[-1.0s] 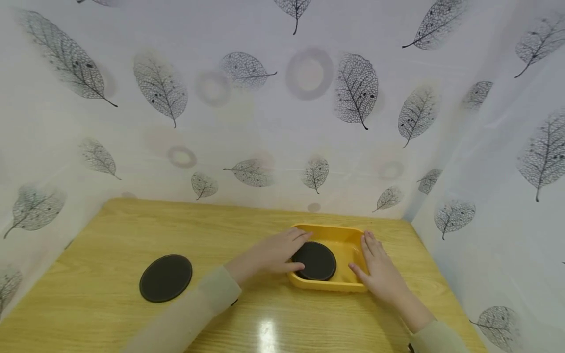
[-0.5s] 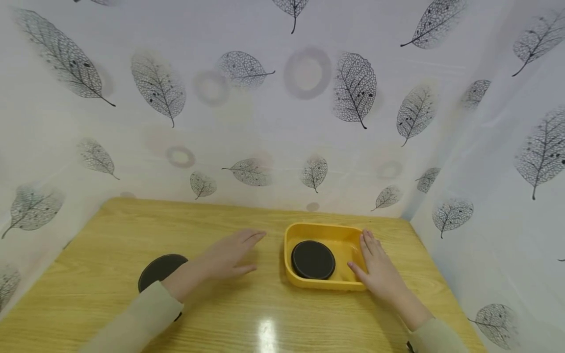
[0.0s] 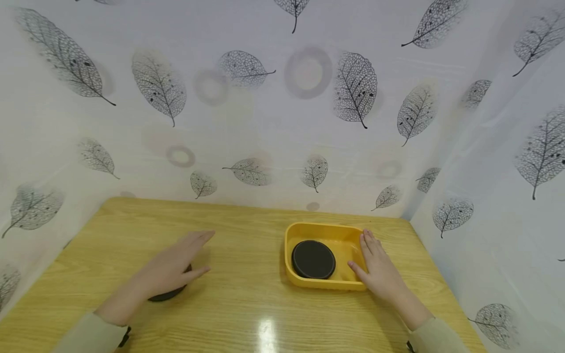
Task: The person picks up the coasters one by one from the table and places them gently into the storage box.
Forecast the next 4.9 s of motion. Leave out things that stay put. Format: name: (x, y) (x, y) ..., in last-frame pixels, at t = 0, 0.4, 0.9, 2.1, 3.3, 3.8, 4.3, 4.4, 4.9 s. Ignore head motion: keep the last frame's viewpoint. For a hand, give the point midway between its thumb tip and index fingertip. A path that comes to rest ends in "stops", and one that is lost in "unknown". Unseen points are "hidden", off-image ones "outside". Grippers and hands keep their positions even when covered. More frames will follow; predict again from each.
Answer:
round black coaster: (166, 278) (166, 278) (166, 278) (175, 276) (251, 247) (283, 243) (312, 247) (314, 249) (316, 256)
left hand: (211, 250) (184, 258) (165, 271) (176, 276) (249, 246) (282, 243) (311, 246) (315, 247) (317, 253)

